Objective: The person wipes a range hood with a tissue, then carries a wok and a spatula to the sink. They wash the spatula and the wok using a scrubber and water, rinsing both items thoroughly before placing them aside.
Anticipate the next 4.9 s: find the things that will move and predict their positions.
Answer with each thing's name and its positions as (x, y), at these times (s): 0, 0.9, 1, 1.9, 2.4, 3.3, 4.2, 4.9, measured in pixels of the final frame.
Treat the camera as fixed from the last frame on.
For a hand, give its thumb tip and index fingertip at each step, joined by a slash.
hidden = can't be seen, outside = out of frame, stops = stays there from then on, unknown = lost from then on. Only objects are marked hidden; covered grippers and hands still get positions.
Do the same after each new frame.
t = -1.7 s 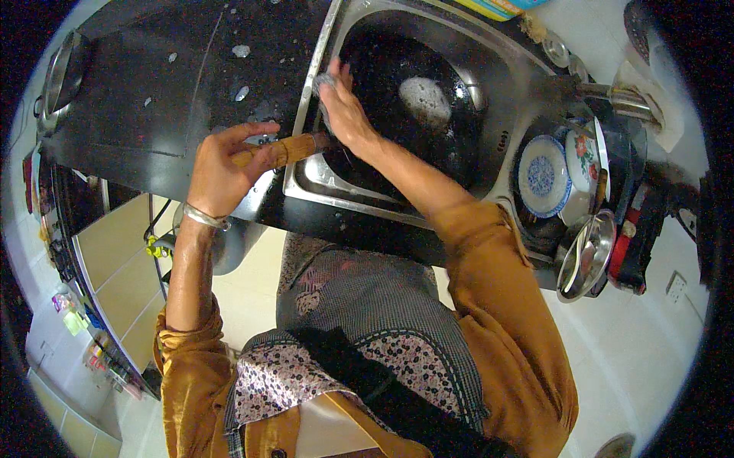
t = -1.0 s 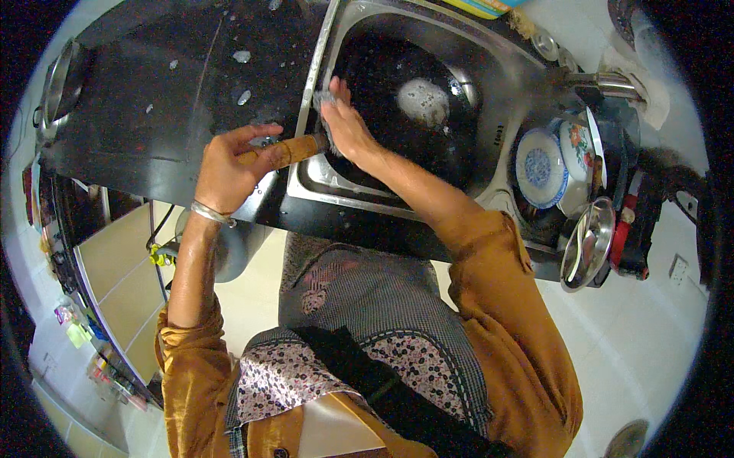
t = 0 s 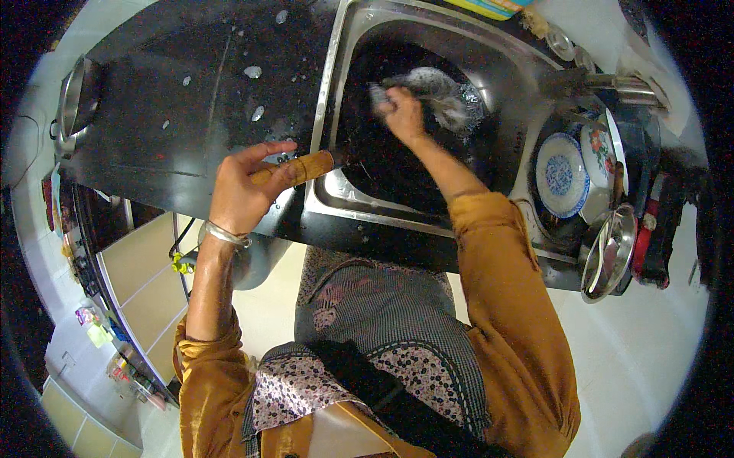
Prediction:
black wok with wooden handle: (411, 124) (414, 123) (414, 123) (416, 121) (419, 123) (417, 120) (411, 125) (436, 125)
gray scrubbing cloth: (381, 98) (353, 164) (352, 158) (371, 157) (405, 153) (381, 170) (379, 76) (433, 99)
left hand: (292, 171)/(288, 154) (291, 174)/(287, 157) (291, 173)/(288, 157) (293, 178)/(293, 157) (291, 178)/(292, 158) (293, 175)/(291, 155) (293, 175)/(294, 152) (434, 115)/(421, 82)
right hand: (391, 107)/(393, 99) (357, 163)/(363, 161) (356, 153)/(362, 152) (379, 146)/(378, 137) (419, 153)/(412, 143) (391, 179)/(391, 171) (391, 82)/(397, 77) (386, 136)/(378, 118)

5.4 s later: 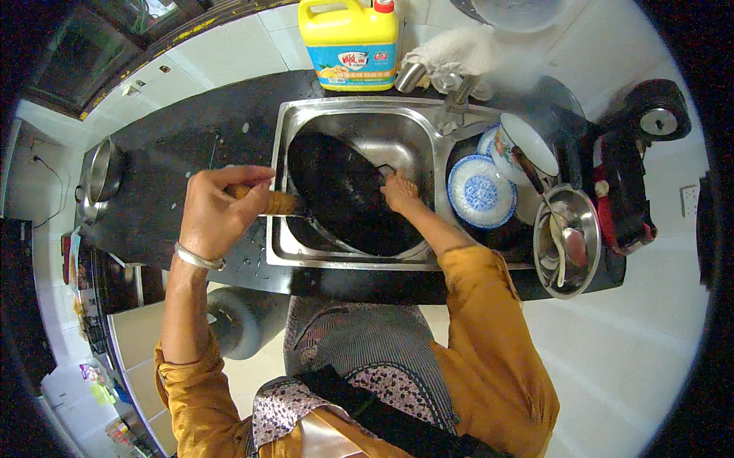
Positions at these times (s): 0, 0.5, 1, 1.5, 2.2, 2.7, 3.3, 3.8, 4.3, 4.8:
gray scrubbing cloth: (387, 175) (386, 172) (386, 172) (386, 172) (386, 172) (386, 172) (386, 172) (377, 172) (386, 167) (287, 191)
left hand: (266, 186)/(268, 177) (230, 203)/(233, 190) (238, 219)/(240, 213) (238, 216)/(240, 212) (245, 202)/(237, 188) (363, 145)/(384, 147) (366, 147)/(381, 150) (363, 201)/(361, 187) (230, 217)/(239, 220) (236, 221)/(245, 223)
right hand: (392, 180)/(400, 173) (456, 141)/(466, 128) (420, 141)/(420, 139) (384, 153)/(374, 160) (364, 144)/(363, 154) (380, 138)/(371, 145) (370, 147)/(358, 153) (376, 168)/(380, 159) (395, 188)/(390, 178) (314, 208)/(307, 195)

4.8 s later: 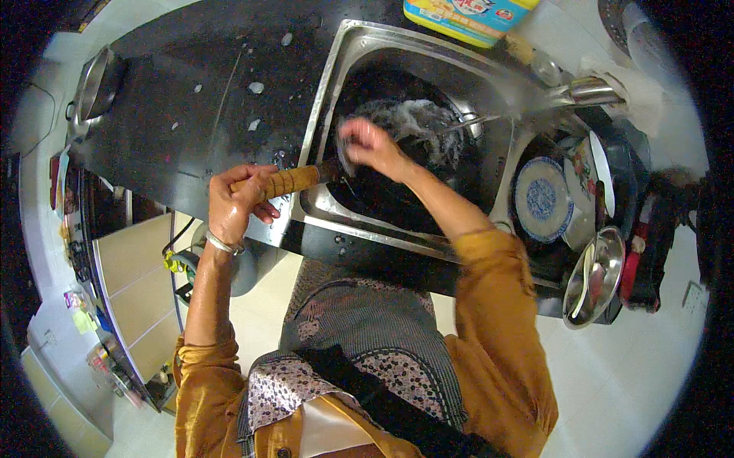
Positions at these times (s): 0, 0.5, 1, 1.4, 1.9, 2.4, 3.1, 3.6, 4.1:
black wok with wooden handle: (399, 151) (400, 151) (405, 150) (406, 148) (404, 144) (401, 145) (398, 151) (412, 145) (418, 150)
gray scrubbing cloth: (345, 143) (388, 104) (463, 138) (417, 158) (385, 84) (429, 125) (452, 134) hidden hidden
left hand: (264, 171)/(273, 171) (268, 168)/(278, 170) (268, 166)/(280, 168) (268, 165)/(279, 169) (270, 168)/(282, 169) (271, 174)/(281, 176) (265, 174)/(278, 175) (354, 183)/(345, 166) (458, 116)/(421, 100)
right hand: (357, 157)/(353, 138) (389, 125)/(387, 111) (453, 161)/(445, 147) (429, 156)/(423, 140) (387, 96)/(395, 85) (429, 136)/(431, 122) (429, 140)/(436, 133) (436, 162)/(444, 153) (443, 166)/(448, 161)

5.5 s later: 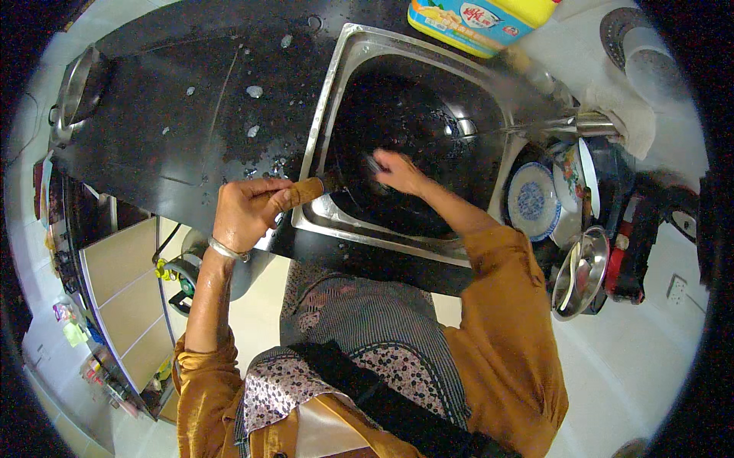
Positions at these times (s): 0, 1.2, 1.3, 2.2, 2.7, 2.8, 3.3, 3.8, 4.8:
gray scrubbing cloth: (376, 168) (437, 139) (430, 123) (402, 215) (353, 171) (397, 219) (426, 186) (365, 200) (361, 100)
right hand: (383, 168)/(384, 160) (438, 141)/(436, 131) (428, 123)/(429, 113) (410, 216)/(397, 209) (365, 181)/(355, 168) (403, 217)/(391, 211) (428, 182)/(420, 175) (377, 198)/(370, 188) (366, 111)/(370, 101)

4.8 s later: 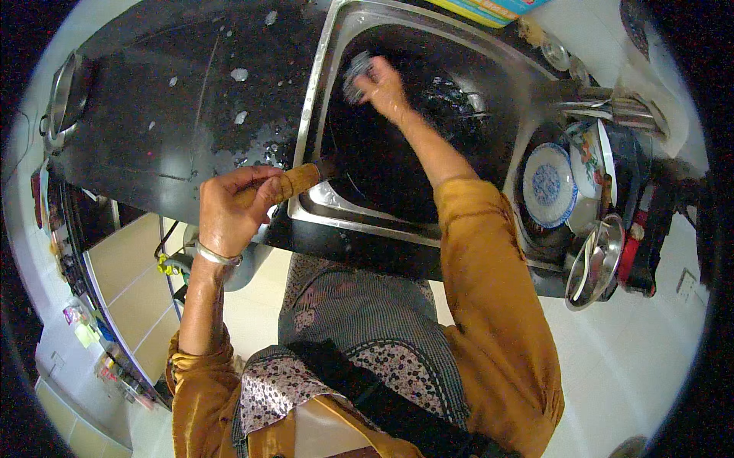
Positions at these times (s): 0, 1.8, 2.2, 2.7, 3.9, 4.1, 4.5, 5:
gray scrubbing cloth: (359, 76) (429, 113) (431, 121) (447, 143) (535, 42) (542, 44) stops
left hand: (273, 183)/(276, 179) (271, 182)/(273, 176) (272, 181)/(273, 174) (272, 182)/(274, 172) (272, 178)/(274, 170) (270, 175)/(271, 166) (352, 171)/(340, 142) (497, 84)/(506, 92)
right hand: (365, 88)/(369, 76) (435, 109)/(434, 94) (424, 119)/(439, 107) (445, 145)/(452, 135) (535, 51)/(545, 54) (503, 79)/(490, 80) (503, 61)/(495, 74) (492, 51)/(473, 61)

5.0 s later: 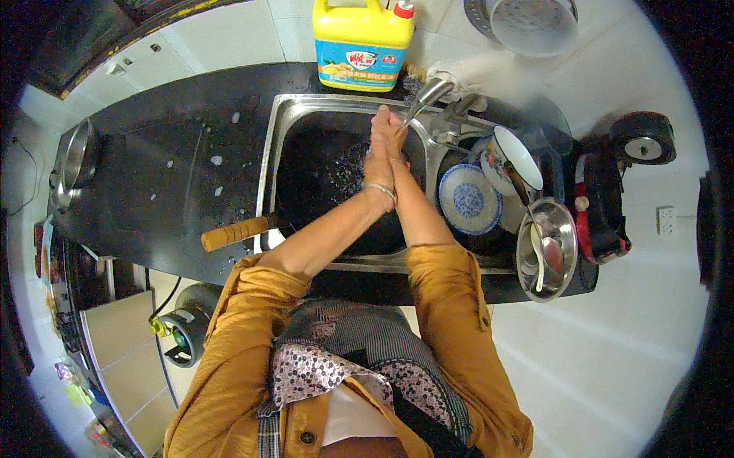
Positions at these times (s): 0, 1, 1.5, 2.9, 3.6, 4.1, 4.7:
left hand: (382, 131)/(398, 135) (416, 154)/(414, 155) (359, 126)/(381, 133) (395, 133)/(399, 131) (305, 228)/(313, 226) (243, 209)/(245, 210) (188, 99)/(189, 122)
right hand: (383, 108)/(373, 121) (351, 105)/(349, 111) (374, 133)/(366, 140) (350, 159)/(348, 160) (370, 185)/(376, 170) (334, 207)/(334, 205) (387, 179)/(393, 169)

